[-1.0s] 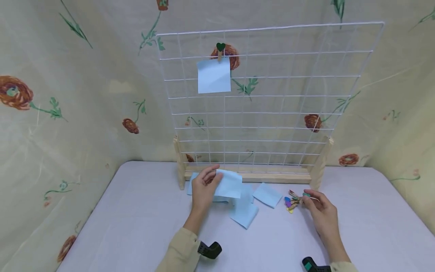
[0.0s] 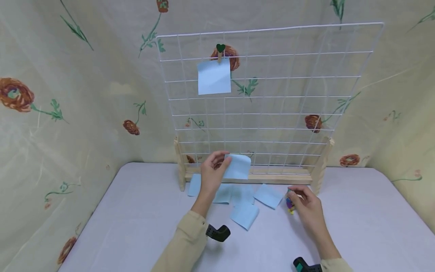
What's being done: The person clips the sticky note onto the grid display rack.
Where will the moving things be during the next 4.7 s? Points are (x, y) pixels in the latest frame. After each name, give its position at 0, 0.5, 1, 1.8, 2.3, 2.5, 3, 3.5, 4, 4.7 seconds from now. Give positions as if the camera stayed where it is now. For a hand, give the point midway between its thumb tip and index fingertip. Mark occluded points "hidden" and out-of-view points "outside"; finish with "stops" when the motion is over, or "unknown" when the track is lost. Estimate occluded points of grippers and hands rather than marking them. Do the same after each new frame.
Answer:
light blue sticky note: (237, 167) (242, 160) (246, 154) (252, 147) (256, 140) (257, 136) (259, 132) (261, 124) (265, 118) (273, 105)
wooden clip with teal heart: (287, 192) (287, 180) (291, 171) (287, 163) (289, 151) (290, 146) (289, 142) (291, 131) (291, 124) (293, 107)
left hand: (237, 154) (242, 146) (245, 141) (251, 134) (254, 127) (254, 125) (255, 120) (257, 114) (261, 109) (269, 96)
right hand: (293, 187) (292, 176) (297, 167) (293, 159) (297, 148) (298, 144) (297, 139) (297, 130) (297, 122) (299, 106)

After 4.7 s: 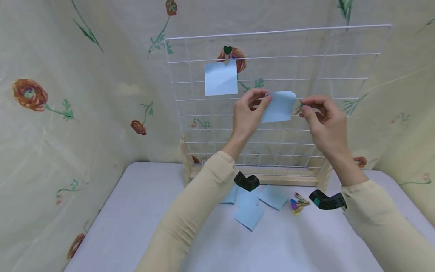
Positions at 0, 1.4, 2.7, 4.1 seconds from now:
light blue sticky note: (279, 107) (285, 83) (285, 74) (284, 75)
wooden clip with teal heart: (299, 108) (300, 85) (300, 61) (288, 52)
left hand: (275, 98) (279, 74) (275, 68) (275, 67)
right hand: (305, 107) (305, 85) (305, 62) (295, 51)

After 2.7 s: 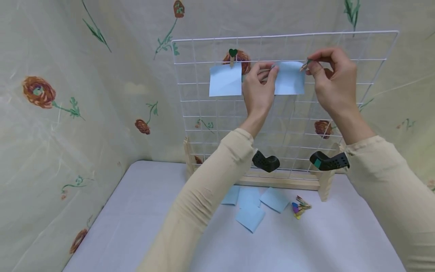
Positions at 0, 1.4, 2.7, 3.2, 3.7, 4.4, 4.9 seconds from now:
wooden clip with teal heart: (306, 65) (294, 56) (291, 56) stops
right hand: (311, 66) (301, 55) (297, 54) (296, 55) stops

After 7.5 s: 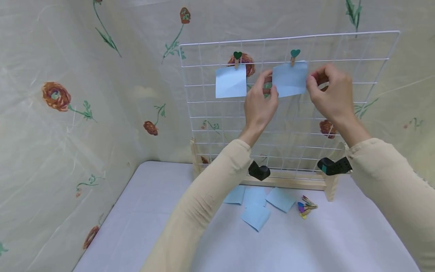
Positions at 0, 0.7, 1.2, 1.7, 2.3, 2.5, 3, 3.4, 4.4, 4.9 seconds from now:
left hand: (278, 83) (274, 94) (270, 106) (264, 121) (254, 139) (253, 144) (248, 157) (250, 170) (253, 190) (257, 193)
right hand: (312, 83) (312, 107) (311, 116) (307, 130) (302, 146) (303, 151) (302, 167) (303, 181) (316, 200) (315, 200)

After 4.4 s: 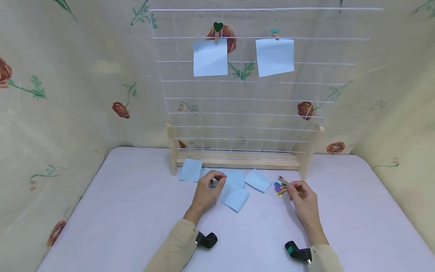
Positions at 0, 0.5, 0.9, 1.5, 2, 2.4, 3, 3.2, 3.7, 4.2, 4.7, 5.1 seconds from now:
light blue sticky note: (235, 199) (235, 199) (235, 199) (238, 199) (238, 201) (239, 197) (241, 190) (240, 190) (236, 196) stops
left hand: (234, 175) (237, 178) (244, 185) (250, 193) (251, 196) (248, 190) (244, 184) (243, 184) (238, 180) stops
right hand: (292, 182) (291, 181) (292, 181) (292, 181) (292, 182) (292, 181) (291, 181) (292, 181) (291, 182) (283, 188) stops

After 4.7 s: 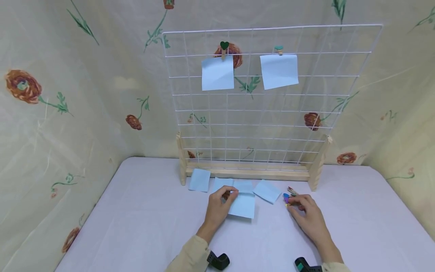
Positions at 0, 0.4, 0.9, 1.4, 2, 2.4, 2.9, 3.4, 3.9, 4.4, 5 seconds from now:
light blue sticky note: (242, 206) (242, 206) (242, 206) (243, 206) (244, 200) (245, 199) (250, 198) (257, 188) (262, 179) (269, 168) (277, 157)
wooden clip with yellow heart: hidden hidden hidden (292, 206) (291, 205) (291, 205) (291, 204) (291, 203) (292, 198) (301, 186) (305, 164)
left hand: (245, 188) (245, 188) (245, 188) (246, 187) (246, 184) (248, 183) (252, 181) (257, 172) (261, 162) (267, 154) (274, 144)
right hand: (292, 199) (292, 199) (293, 200) (292, 200) (291, 198) (292, 198) (292, 199) (292, 197) (296, 192) (305, 180) (311, 160)

